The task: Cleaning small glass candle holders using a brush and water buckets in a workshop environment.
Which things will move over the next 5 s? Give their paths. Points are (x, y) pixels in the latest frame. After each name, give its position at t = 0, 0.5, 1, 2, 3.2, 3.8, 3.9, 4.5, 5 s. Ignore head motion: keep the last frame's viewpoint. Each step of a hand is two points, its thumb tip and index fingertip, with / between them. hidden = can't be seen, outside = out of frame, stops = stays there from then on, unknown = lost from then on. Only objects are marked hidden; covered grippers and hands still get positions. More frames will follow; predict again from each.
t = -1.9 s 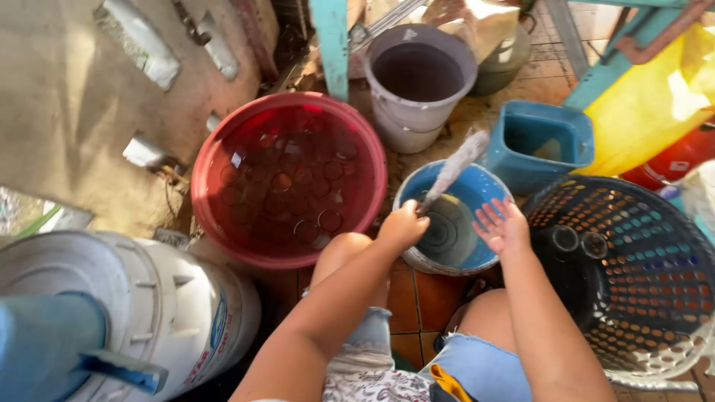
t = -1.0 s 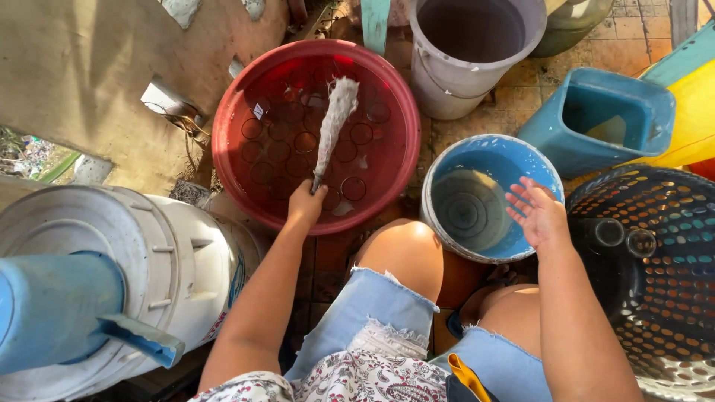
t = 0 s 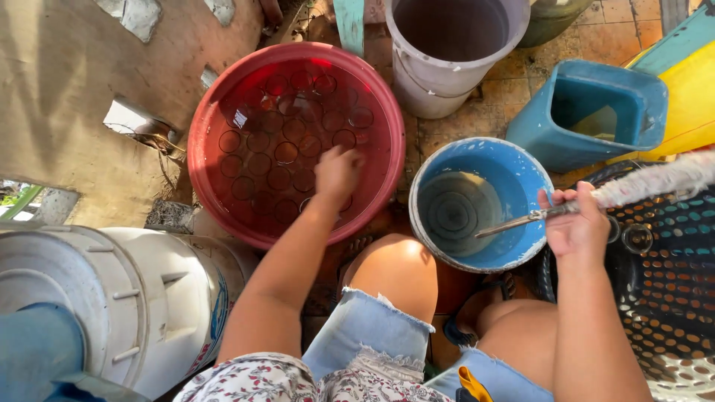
bottle brush with white cloth-wrapped head: (603, 198) (594, 201) (590, 195) (587, 185) (584, 167) (546, 173) (534, 171) (447, 204) (444, 198)
tall clear glass candle holder: (335, 199) (335, 199) (324, 180) (353, 134) (541, 207) (560, 201) (566, 201) (562, 203) (531, 195)
left hand: (355, 166)/(361, 161) (332, 211)/(334, 208) (338, 215)/(330, 191) (321, 149)/(328, 153) (583, 170)/(575, 165) (492, 230)/(486, 242) (478, 215)/(476, 225) (435, 205)/(422, 208) (412, 219)/(407, 211)
right hand: (579, 183)/(579, 193) (578, 186)/(574, 191) (573, 183)/(569, 185) (566, 190)/(574, 188) (510, 201)/(536, 178) (524, 209)/(529, 185) (522, 213)/(573, 161) (591, 187)/(546, 188) (561, 180)/(532, 182)

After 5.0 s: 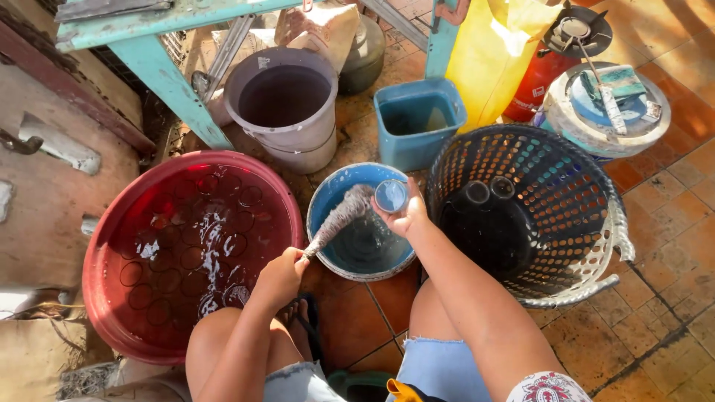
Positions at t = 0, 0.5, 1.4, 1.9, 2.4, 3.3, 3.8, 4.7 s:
bottle brush with white cloth-wrapped head: (327, 231) (328, 238) (350, 246) (343, 250) (354, 242) (358, 223) (332, 210) (360, 236)
tall clear glass candle holder: (391, 197) (384, 198) (391, 197) (422, 184) (407, 182) (392, 191) (391, 195) (398, 201)
left hand: (308, 261)/(304, 257) (311, 277)/(312, 248) (328, 283)/(334, 255) (327, 277)/(331, 262) (349, 256)/(344, 253) (351, 258)/(351, 225) (328, 238)/(324, 215) (344, 266)/(348, 236)
right hand: (409, 175)/(393, 187) (402, 175)/(383, 190) (404, 172)/(378, 189) (423, 174)/(416, 179) (425, 166)/(404, 176) (400, 175)/(389, 181) (405, 180)/(381, 178) (405, 173)/(381, 196)

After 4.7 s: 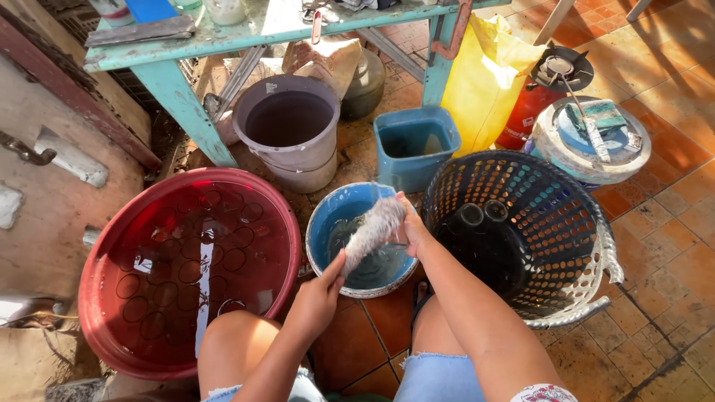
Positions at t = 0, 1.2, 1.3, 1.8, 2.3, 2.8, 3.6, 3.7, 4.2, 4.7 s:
bottle brush with white cloth-wrapped head: (355, 250) (330, 235) (336, 250) (329, 254) (348, 256) (350, 256) (353, 259) (337, 264) (314, 248) (357, 250)
tall clear glass candle holder: (393, 219) (387, 213) (386, 212) (388, 219) (388, 220) (392, 220) (387, 217) (387, 212) (380, 210) (392, 209)
left hand: (340, 279)/(344, 251) (321, 251)/(325, 239) (337, 248)/(321, 258) (316, 277)/(318, 256) (329, 280)/(337, 255) (328, 291)/(336, 263) (330, 294)/(339, 267) (311, 301)/(323, 272) (297, 286)/(299, 255) (339, 283)/(344, 251)
right hand: (401, 192)/(377, 214) (399, 198)/(384, 202) (398, 196)/(386, 201) (393, 202)/(389, 211) (398, 196)/(386, 206) (399, 195)/(371, 209) (400, 198)/(370, 214) (401, 192)/(379, 209) (382, 201)/(386, 194) (415, 189)/(374, 197)

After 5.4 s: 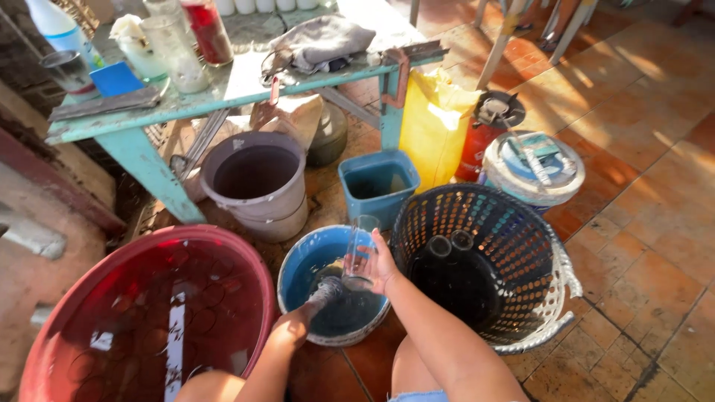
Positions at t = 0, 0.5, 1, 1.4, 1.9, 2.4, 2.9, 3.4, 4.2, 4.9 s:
bottle brush with white cloth-wrapped head: (316, 301) (324, 292) (325, 289) (321, 295) (283, 264) (277, 265) (301, 282) (337, 282) (344, 283) (336, 290)
tall clear glass candle holder: (361, 254) (360, 253) (352, 257) (357, 249) (352, 255) (349, 257) (331, 265) (360, 245) stops
left hand: (316, 297)/(304, 309) (309, 322)/(311, 296) (309, 323)/(312, 293) (307, 327)/(306, 302) (273, 293)/(272, 266) (259, 277)/(276, 265) (291, 297)/(291, 282) (326, 311)/(325, 288) (323, 314)/(332, 315) (332, 316)/(336, 313)
right hand: (375, 229)/(359, 248) (372, 231)/(349, 250) (365, 231)/(335, 254) (367, 232)/(358, 247) (339, 260)/(344, 251) (337, 281)/(339, 243) (336, 289)/(337, 247) (372, 227)/(357, 232) (376, 221)/(348, 234) (370, 223)/(352, 233)

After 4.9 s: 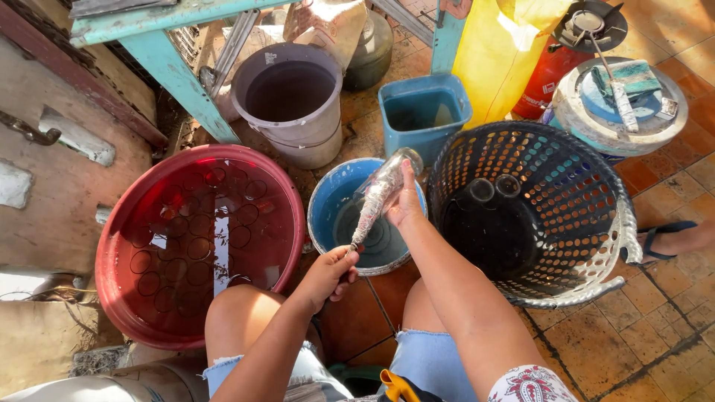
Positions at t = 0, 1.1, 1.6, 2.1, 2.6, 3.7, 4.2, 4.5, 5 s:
bottle brush with white cloth-wrapped head: (363, 227) (320, 224) (336, 232) (345, 237) (324, 228) (357, 223) (373, 227) (376, 226) (363, 221)
tall clear glass candle holder: (389, 180) (390, 175) (389, 174) (393, 171) (397, 173) (389, 180) (399, 175) (404, 173) (398, 173)
left hand: (356, 253)/(361, 249) (297, 252)/(291, 234) (311, 262)/(313, 253) (313, 265)/(324, 260) (294, 265)/(291, 253) (328, 264)/(339, 233) (355, 274)/(357, 247) (353, 267)/(364, 259) (334, 267)/(342, 238)
right hand: (406, 158)/(385, 168) (411, 159)/(400, 166) (404, 158)/(391, 167) (416, 154)/(399, 160) (415, 155)/(397, 163) (422, 160)/(383, 168) (437, 160)/(385, 165) (449, 164)/(392, 158) (436, 158)/(388, 161)

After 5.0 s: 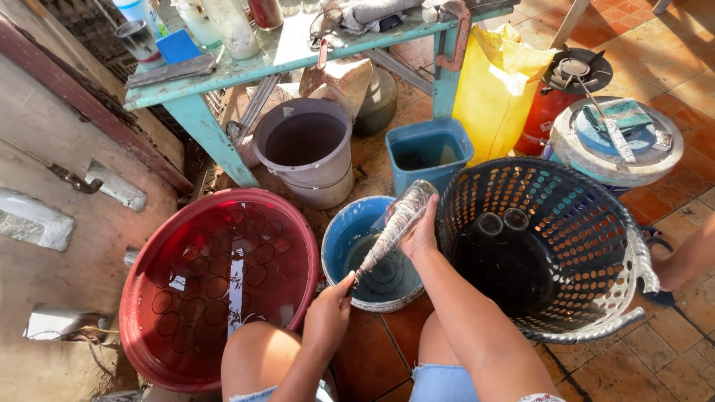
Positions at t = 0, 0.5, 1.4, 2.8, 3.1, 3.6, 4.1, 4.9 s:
bottle brush with white cloth-wrapped head: (373, 256) (379, 260) (304, 248) (325, 241) (322, 246) (304, 245) (317, 247) (320, 248)
tall clear glass candle holder: (406, 210) (405, 208) (411, 218) (386, 258) (391, 233) (403, 224) (404, 221) (418, 210)
left hand: (346, 301)/(354, 273) (356, 297)/(364, 282) (283, 280)/(282, 265) (305, 270)/(305, 258) (306, 273)/(307, 258) (293, 272)/(293, 261) (292, 277)/(294, 268) (293, 283)/(297, 273)
right hand: (440, 195)/(396, 199) (436, 191)/(393, 197) (415, 199)/(435, 208) (384, 241)/(399, 262) (371, 243)/(400, 227) (387, 239)/(413, 212) (388, 237)/(412, 206) (398, 217)/(428, 202)

